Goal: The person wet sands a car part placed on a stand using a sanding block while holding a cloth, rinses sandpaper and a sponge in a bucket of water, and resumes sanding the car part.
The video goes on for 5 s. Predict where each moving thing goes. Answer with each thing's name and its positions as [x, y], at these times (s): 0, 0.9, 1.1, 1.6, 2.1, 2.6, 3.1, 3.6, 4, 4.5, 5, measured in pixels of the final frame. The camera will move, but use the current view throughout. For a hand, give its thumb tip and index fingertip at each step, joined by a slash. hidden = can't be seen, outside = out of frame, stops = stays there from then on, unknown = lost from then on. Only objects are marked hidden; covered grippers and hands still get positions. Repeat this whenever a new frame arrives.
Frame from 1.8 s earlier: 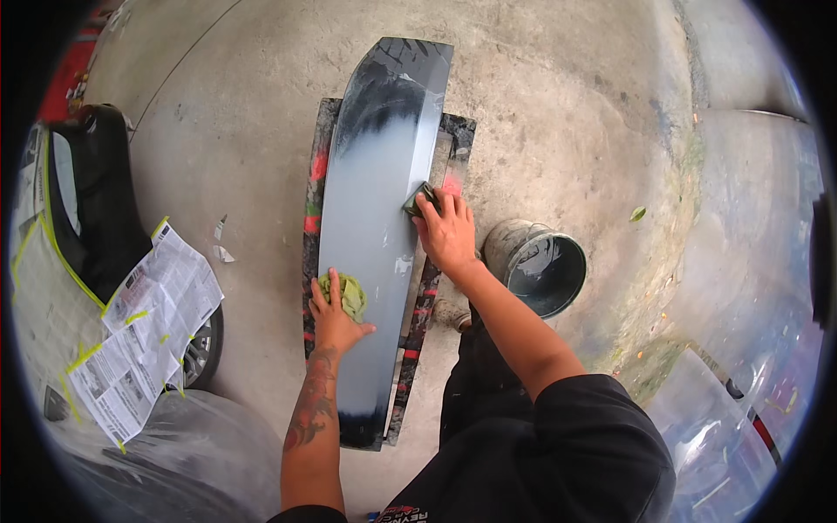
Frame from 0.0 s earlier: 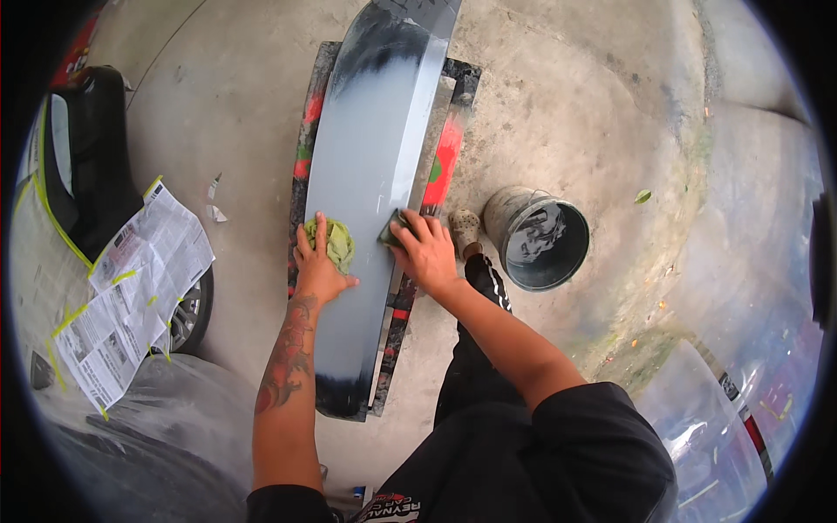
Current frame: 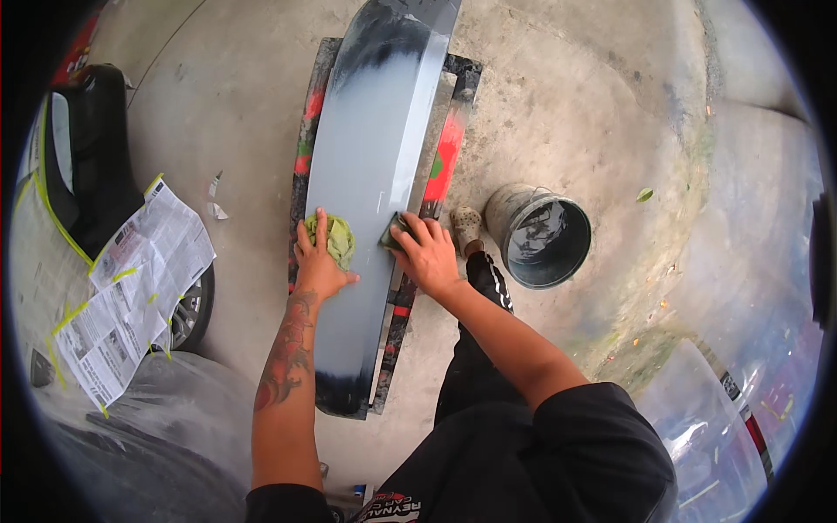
dark green sanding block: [395, 231] [413, 160] [400, 197] [397, 233] [380, 278] [380, 253] [401, 162] [419, 107] [433, 49] [439, 68] [440, 98]
right hand: [402, 231]/[394, 204] [410, 178]/[411, 156] [399, 222]/[401, 201] [401, 246]/[399, 229] [385, 277]/[382, 260] [383, 253]/[384, 236] [398, 172]/[405, 152] [413, 117]/[421, 96] [428, 71]/[433, 52] [437, 79]/[439, 59] [444, 98]/[442, 77]

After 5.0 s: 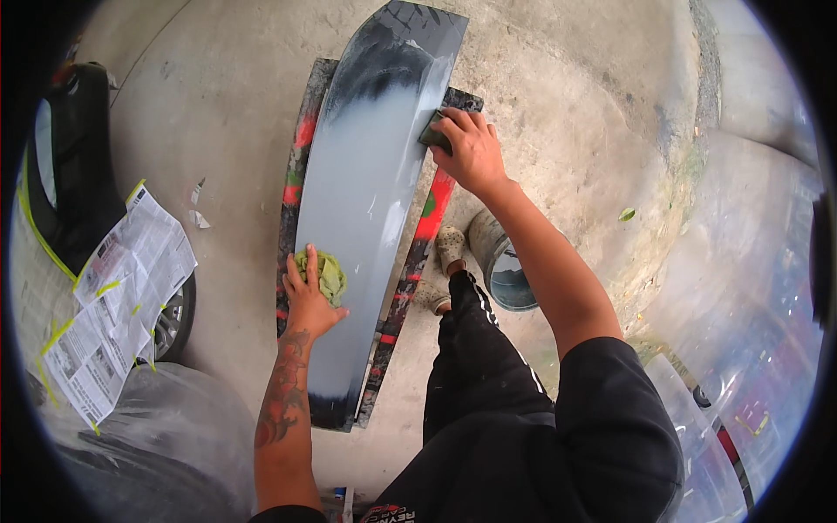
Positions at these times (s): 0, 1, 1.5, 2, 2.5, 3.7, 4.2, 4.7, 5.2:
dark green sanding block: [435, 131] [407, 203] [394, 240] [391, 243] [389, 231] [391, 259] [412, 188] [431, 115] [440, 78]
right hand: [440, 131]/[440, 109] [410, 225]/[406, 206] [397, 271]/[396, 255] [392, 277]/[394, 262] [386, 271]/[387, 256] [396, 256]/[391, 236] [415, 191]/[414, 169] [431, 126]/[434, 104] [438, 97]/[443, 79]

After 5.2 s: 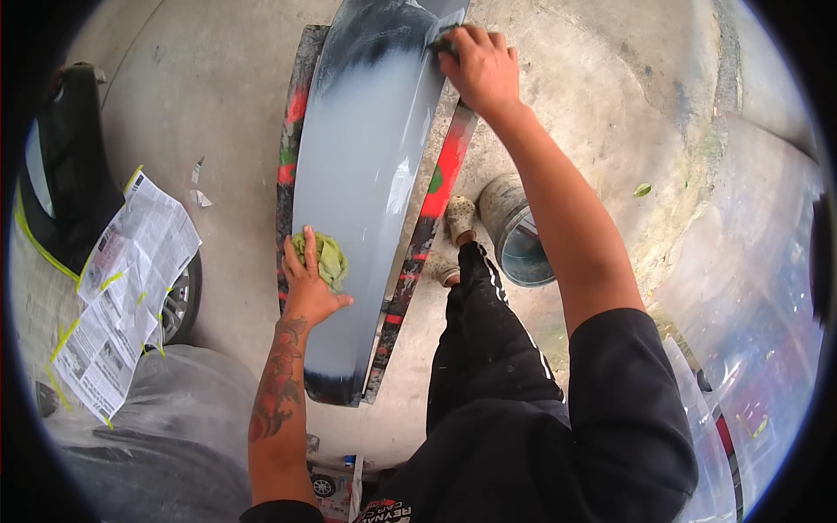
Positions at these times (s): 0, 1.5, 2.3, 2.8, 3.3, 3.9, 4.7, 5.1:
dark green sanding block: [446, 42] [436, 101] [416, 158] [390, 245] [382, 286] [378, 294] [427, 84] [421, 127]
right hand: [444, 62]/[449, 42] [444, 101]/[443, 78] [419, 176]/[420, 155] [395, 261]/[394, 245] [390, 287]/[388, 274] [382, 292]/[374, 276] [427, 104]/[434, 86] [425, 124]/[425, 99]

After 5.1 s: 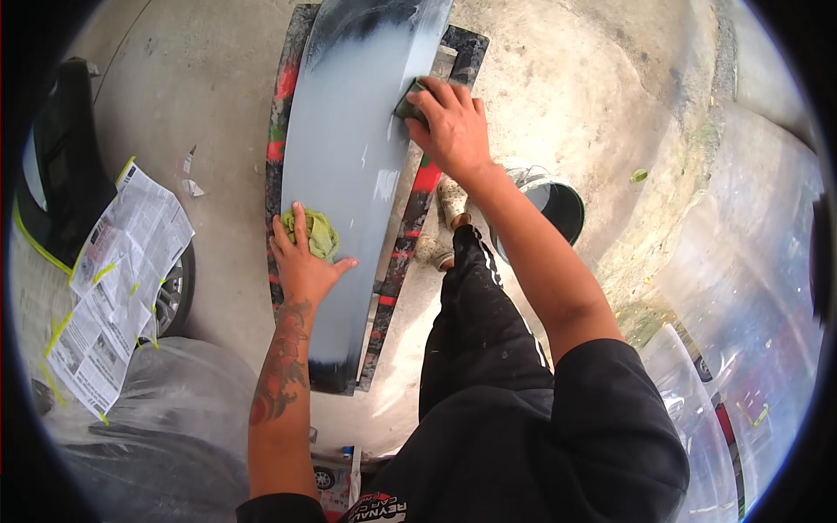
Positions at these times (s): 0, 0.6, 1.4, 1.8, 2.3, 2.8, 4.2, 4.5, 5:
dark green sanding block: [412, 101] [428, 55] [429, 40] [383, 211] [382, 218] [370, 271] [402, 116] [403, 71] [360, 234]
right hand: [416, 97]/[417, 73] [428, 84]/[427, 60] [433, 64]/[433, 40] [397, 215]/[388, 195] [393, 229]/[386, 208] [379, 278]/[373, 260] [406, 134]/[407, 107] [403, 93]/[407, 68] [368, 248]/[362, 230]

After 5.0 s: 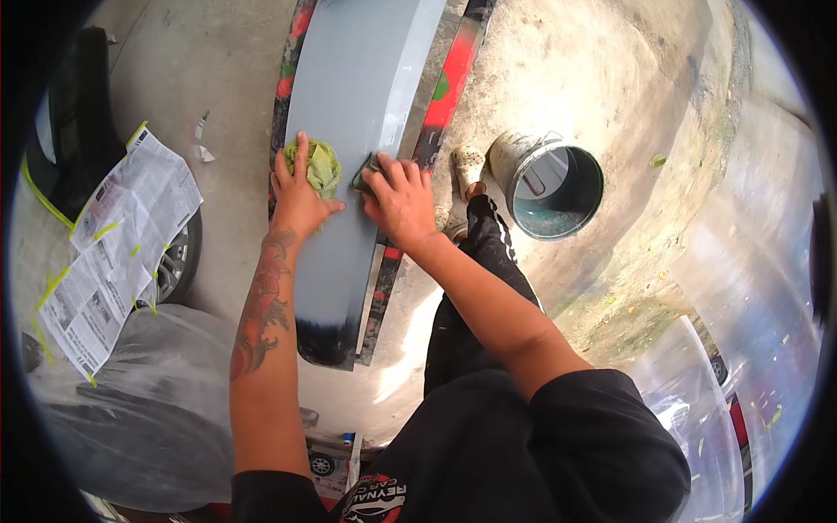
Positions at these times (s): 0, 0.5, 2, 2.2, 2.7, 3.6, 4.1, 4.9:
dark green sanding block: [366, 174] [523, 185] [558, 277] [557, 275] [484, 226] [381, 195] [374, 218] [381, 147]
light green cloth: [314, 167] [338, 112] [369, 156] [364, 176] [354, 254] [314, 222] stops
left hand: [337, 201]/[299, 128] [335, 130]/[333, 74] [353, 162]/[389, 101] [348, 189]/[379, 126] [346, 267]/[364, 210] [321, 239]/[286, 183] stops
right hand: [374, 191]/[369, 169] [521, 194]/[528, 179] [563, 263]/[565, 253] [562, 261]/[565, 251] [477, 238]/[493, 212] [384, 213]/[383, 188] [380, 206]/[377, 182] [386, 164]/[395, 135]

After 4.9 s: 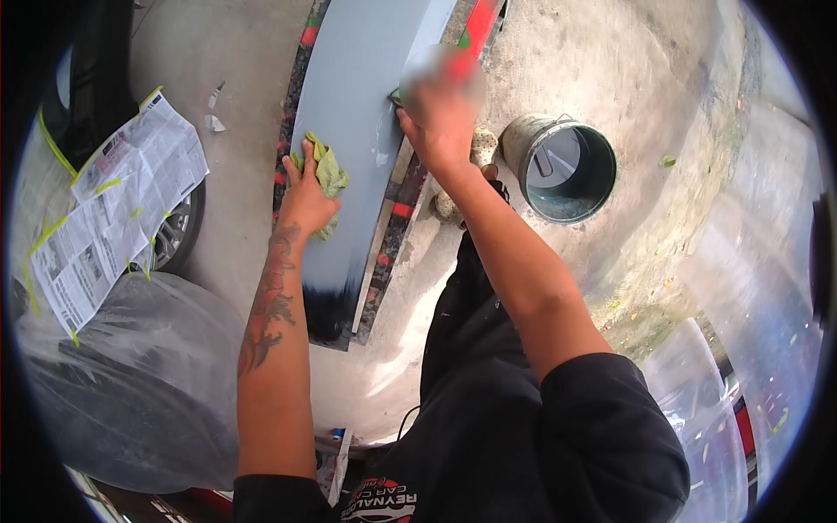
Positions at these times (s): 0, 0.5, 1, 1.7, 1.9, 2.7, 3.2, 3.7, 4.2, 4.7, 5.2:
dark green sanding block: [400, 97] [402, 105] [403, 138] [448, 20] [426, 84] outside outside [448, 8] [405, 111] [423, 56] outside
left hand: [330, 196]/[300, 133] [332, 197]/[302, 134] [331, 195]/[302, 132] [329, 207]/[301, 141] [330, 204]/[302, 139] [328, 216]/[304, 149] stops
right hand: [404, 115]/[415, 86] [410, 123]/[415, 93] [408, 142]/[409, 111] [447, 45]/[455, 19] [430, 92]/[431, 62] outside outside [452, 15]/outside [410, 115]/[409, 79] [422, 77]/[429, 45] outside

